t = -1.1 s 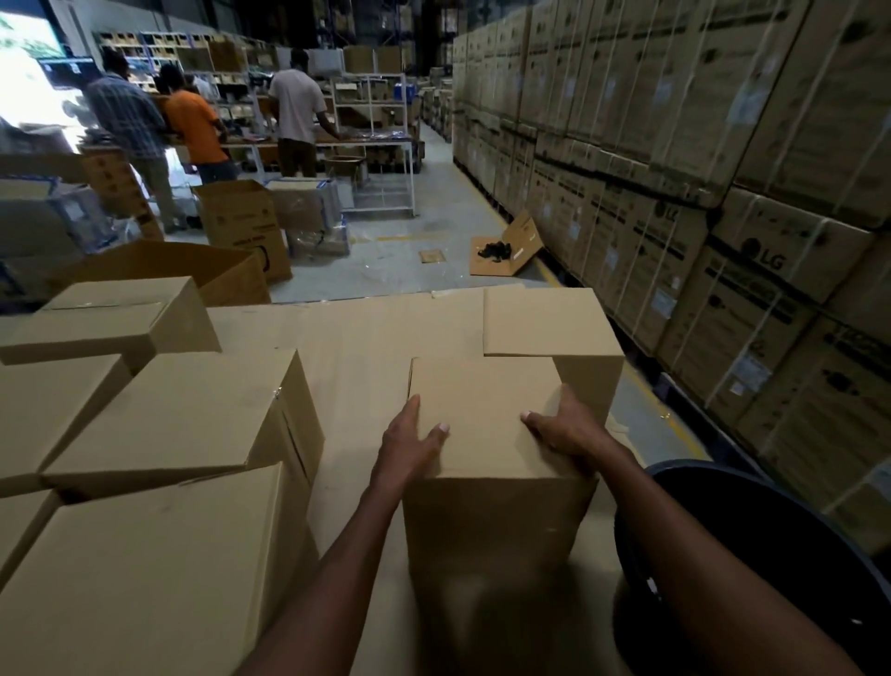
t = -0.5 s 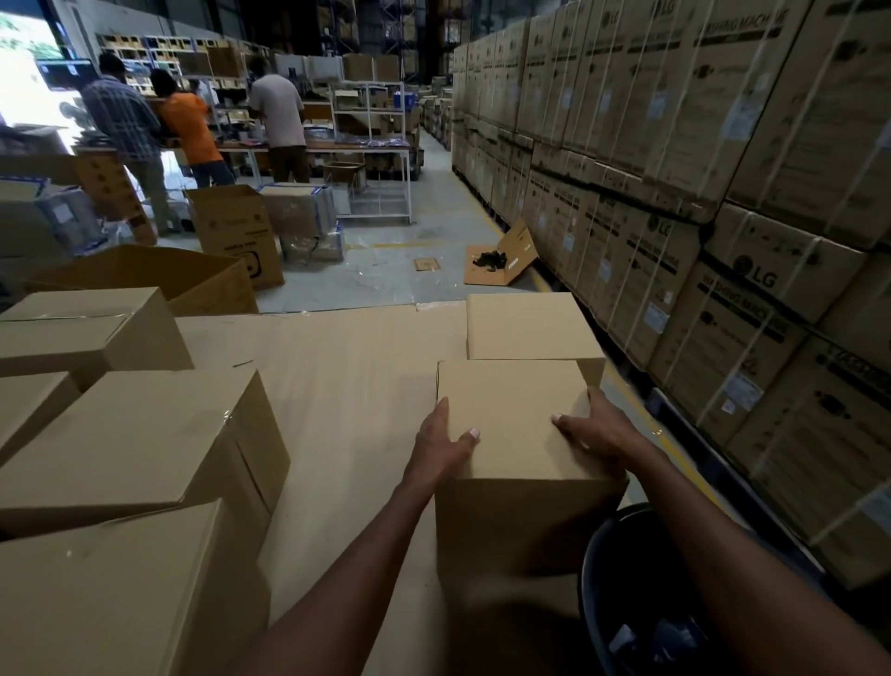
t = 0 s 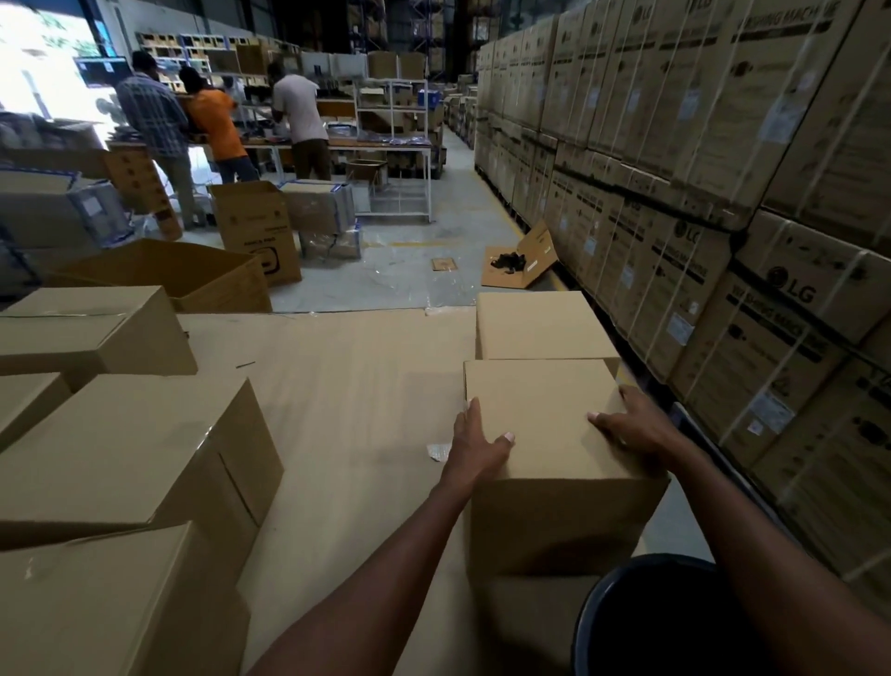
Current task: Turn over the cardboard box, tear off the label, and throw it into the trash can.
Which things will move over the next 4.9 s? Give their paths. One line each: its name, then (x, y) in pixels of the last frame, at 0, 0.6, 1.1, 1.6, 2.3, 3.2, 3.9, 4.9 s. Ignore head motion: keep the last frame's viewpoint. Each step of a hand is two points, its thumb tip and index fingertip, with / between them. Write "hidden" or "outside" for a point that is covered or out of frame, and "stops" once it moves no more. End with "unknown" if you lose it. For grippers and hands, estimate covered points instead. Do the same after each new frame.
plain cardboard box: (557, 457) (574, 459) (545, 573) stops
taped cardboard box: (100, 334) (100, 334) (100, 334) (100, 334) (82, 349) (196, 283) (367, 315) (367, 632)
left hand: (510, 432)/(473, 397) (520, 433)/(482, 397) (362, 444)/(346, 415) (114, 345)/(115, 337) outside (116, 254)/(100, 258) (288, 281)/(279, 286) (260, 631)/(244, 596)
right hand: (590, 408)/(619, 385) (595, 414)/(623, 387) (423, 425)/(426, 390) (198, 356)/(223, 348) (82, 319)/(122, 324) (206, 248)/(229, 244) (403, 268)/(416, 260) (442, 586)/(454, 545)

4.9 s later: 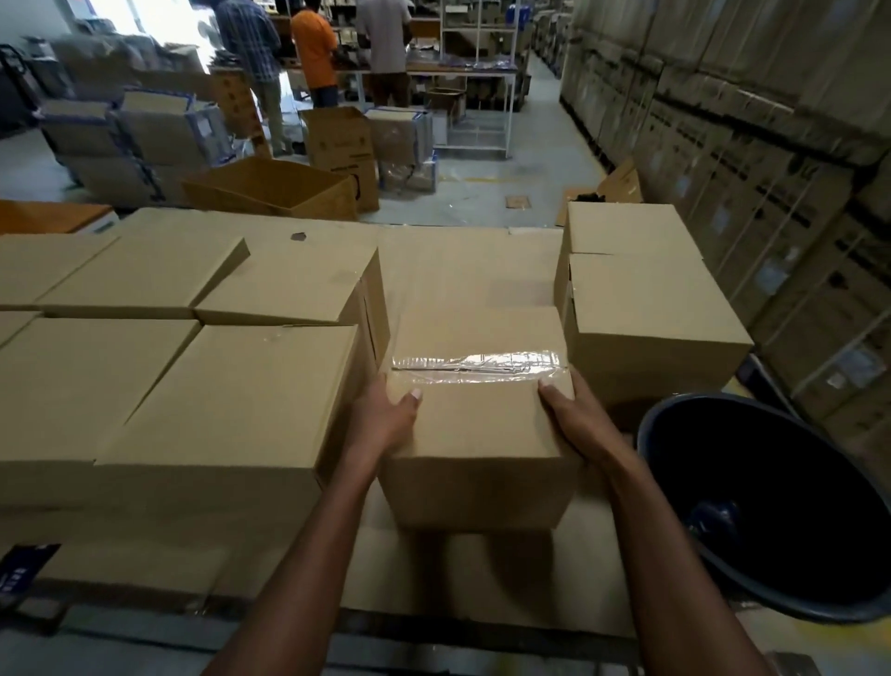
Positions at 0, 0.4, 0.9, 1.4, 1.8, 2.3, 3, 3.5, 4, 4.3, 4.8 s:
taped cardboard box: (480, 413) (487, 415) (488, 425) (490, 435) (490, 435) (487, 433) (493, 433) (492, 434) stops
blue and white label with clear tape: hidden hidden (499, 396) (499, 396) (499, 396) (500, 395) (497, 368) (500, 339) (505, 319) (528, 290) (678, 385)
left hand: (418, 386)/(401, 373) (421, 405)/(400, 377) (418, 499)/(383, 456) (399, 514)/(363, 459) (455, 436)/(460, 403) (461, 424)/(455, 388) stops
right hand: (544, 376)/(550, 362) (555, 401)/(564, 375) (542, 509)/(590, 455) (573, 534)/(608, 475) (525, 457)/(516, 439) (510, 446)/(506, 437) (520, 341)/(513, 341) (515, 280)/(513, 283) (527, 258)/(523, 262) (547, 236)/(546, 241) (708, 321)/(710, 326)

